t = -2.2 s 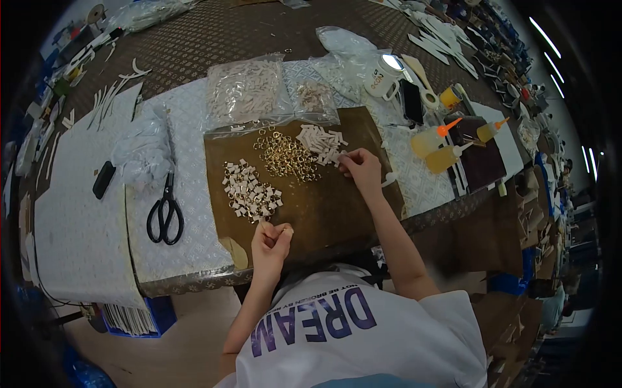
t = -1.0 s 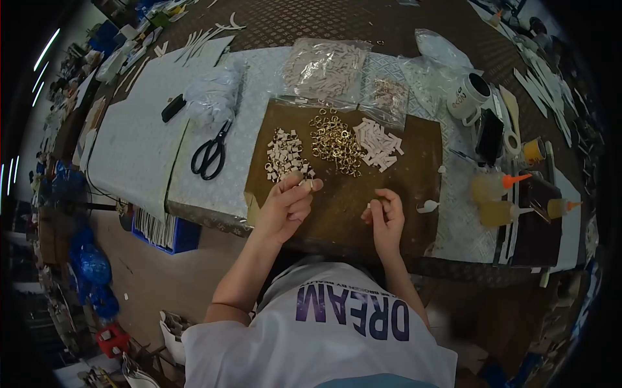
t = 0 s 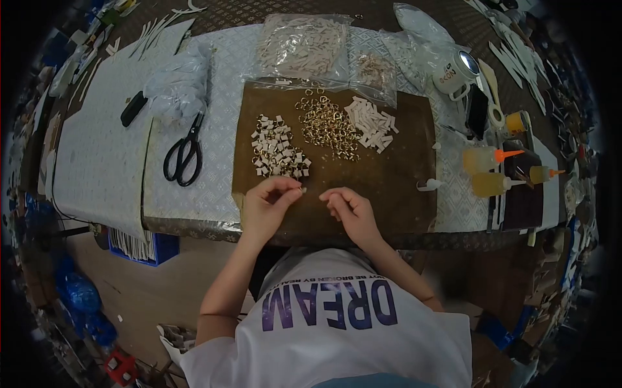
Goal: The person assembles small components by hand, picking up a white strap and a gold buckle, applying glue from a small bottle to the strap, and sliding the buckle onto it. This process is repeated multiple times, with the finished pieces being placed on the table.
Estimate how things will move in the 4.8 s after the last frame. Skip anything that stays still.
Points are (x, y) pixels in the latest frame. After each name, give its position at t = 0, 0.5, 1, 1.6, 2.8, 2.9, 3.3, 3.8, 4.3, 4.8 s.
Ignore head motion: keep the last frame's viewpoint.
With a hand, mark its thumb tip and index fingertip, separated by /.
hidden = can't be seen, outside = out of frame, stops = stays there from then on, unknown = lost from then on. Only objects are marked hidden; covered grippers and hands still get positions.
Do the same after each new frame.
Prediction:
small white glue bottle: (430, 184) (430, 184) (430, 184) (430, 184) (430, 184) (430, 184) (413, 194) (392, 208) stops
short white strap: (323, 199) (377, 189) (383, 186) (364, 193) (364, 198) (364, 195) (363, 194) (360, 196) (359, 202) (357, 200)
left hand: (297, 193)/(296, 188) (341, 154)/(340, 149) (343, 152)/(346, 143) (354, 190)/(360, 181) (358, 196)/(360, 188) (357, 193)/(358, 185) (355, 192)/(356, 184) (353, 195)/(354, 185) (353, 202)/(354, 192) (349, 200)/(352, 191)
right hand: (331, 199)/(325, 196) (383, 190)/(377, 186) (391, 189)/(385, 185) (374, 195)/(369, 189) (414, 201)/(424, 197) (426, 193)/(440, 187) (410, 205)/(415, 188) (389, 218)/(399, 197) (388, 222)/(394, 202) (388, 216)/(391, 197)

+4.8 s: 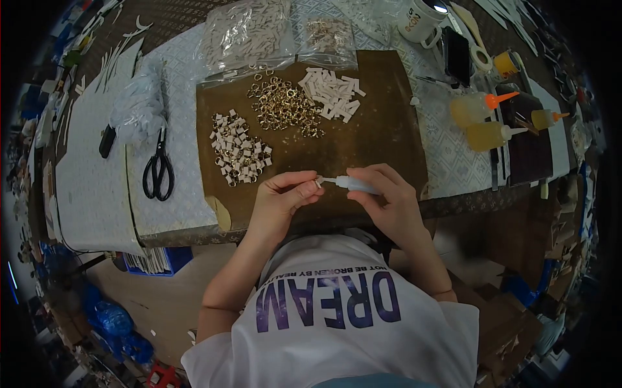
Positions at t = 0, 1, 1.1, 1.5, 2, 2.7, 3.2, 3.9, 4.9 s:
small white glue bottle: (355, 184) (360, 182) (362, 178) (398, 154) (409, 149) (413, 144) stops
short white strap: (319, 182) (324, 177) (325, 177) (326, 181) (324, 181) (324, 186) (298, 191) (269, 191) (303, 188)
small gold buckle: (317, 181) (321, 176) (322, 176) (323, 179) (322, 179) hidden hidden hidden (304, 184)
short white strap: hidden hidden hidden hidden hidden hidden (355, 104) (326, 156) (309, 179)
left hand: (309, 184)/(312, 174) (314, 178)/(316, 167) (314, 179)/(316, 168) (317, 181)/(317, 172) (317, 182)/(316, 173) (317, 184)/(300, 186) (292, 191)/(273, 197) (264, 194)/(245, 204) (298, 193)/(297, 186)
right hand: (355, 195)/(354, 173) (361, 191)/(358, 171) (364, 187)/(362, 167) (404, 161)/(397, 147) (407, 157)/(413, 138) (405, 147)/(415, 135) (360, 117)/(363, 110) (333, 161)/(336, 158) (315, 195)/(315, 185)

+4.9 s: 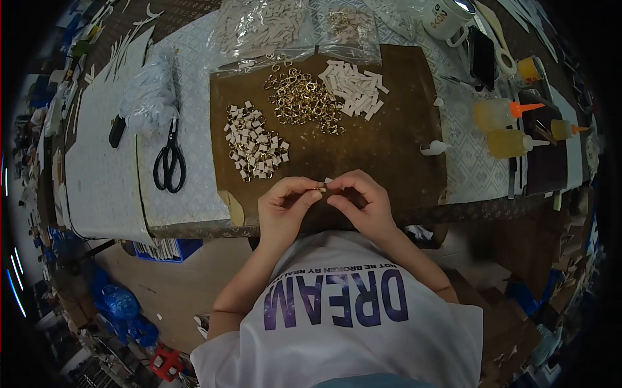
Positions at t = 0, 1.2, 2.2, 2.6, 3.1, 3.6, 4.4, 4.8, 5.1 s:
small white glue bottle: (434, 148) (434, 148) (434, 148) (434, 148) (434, 148) (434, 148) (434, 148) (434, 148) (388, 183)
short white strap: (328, 180) hidden (353, 168) (370, 164) (363, 173) (348, 186) (354, 179) (353, 176) (346, 176)
left hand: (316, 194)/(315, 187) (317, 201)/(317, 192) (273, 159)/(274, 149) (336, 131)/(335, 124) (345, 173)/(351, 162) (342, 184)/(350, 173) (344, 180)/(346, 170) (342, 177)/(344, 165) (335, 178)/(337, 166)
right hand: (334, 197)/(334, 187) (330, 196)/(332, 195) (360, 172)/(356, 162) (383, 169)/(377, 160) (378, 173)/(371, 167) (364, 184)/(362, 175) (407, 176)/(420, 166) (425, 158)/(440, 141) (389, 196)/(394, 173)

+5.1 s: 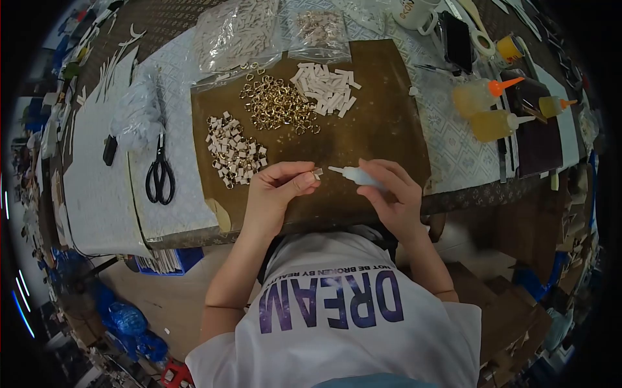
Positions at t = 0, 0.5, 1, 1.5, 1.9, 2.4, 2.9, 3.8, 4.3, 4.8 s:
small white glue bottle: (360, 176) (351, 183) (347, 186) (375, 162) (396, 155) (411, 143) stops
short white strap: (318, 174) (314, 177) (314, 182) (312, 179) (312, 180) (311, 183) (301, 183) (292, 185) (302, 188) (303, 206)
small gold buckle: (315, 172) (312, 176) (312, 180) (309, 177) (309, 178) hidden hidden hidden (300, 186) (303, 205)
short white strap: hidden hidden hidden hidden hidden hidden hidden (339, 124) (319, 171) (309, 197)
left hand: (307, 176)/(309, 165) (304, 181)/(306, 168) (307, 184)/(309, 173) (300, 181)/(303, 170) (304, 181)/(304, 173) (303, 182)/(296, 177) (298, 182)/(278, 188) (291, 187)/(268, 198) (297, 190)/(288, 192) (299, 207)/(299, 200)
right hand: (362, 188)/(364, 165) (352, 193)/(352, 171) (351, 198)/(347, 176) (382, 168)/(370, 152) (396, 166)/(389, 139) (404, 147)/(408, 132) (373, 159)/(380, 149) (347, 128)/(349, 124) (318, 193)/(317, 182) (309, 210)/(315, 209)

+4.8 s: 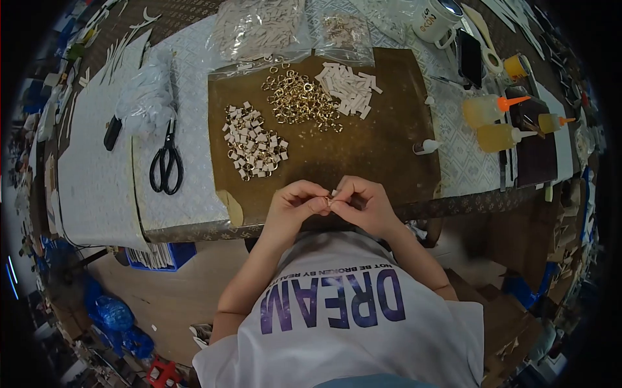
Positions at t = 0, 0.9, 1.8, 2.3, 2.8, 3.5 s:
small white glue bottle: (427, 146) (427, 146) (427, 146) (427, 146) (427, 146) (394, 169)
short white strap: (334, 193) (370, 165) (360, 172) (356, 181) (360, 179) (350, 168)
left hand: (324, 202)/(324, 195) (345, 133)/(341, 124) (347, 170)/(355, 161) (349, 181)/(352, 171) (355, 182)/(355, 170) (341, 169)/(342, 159)
right hand: (334, 206)/(340, 205) (377, 169)/(371, 164) (373, 174)/(368, 169) (365, 186)/(366, 183) (369, 183)/(371, 180) (395, 182)/(400, 160)

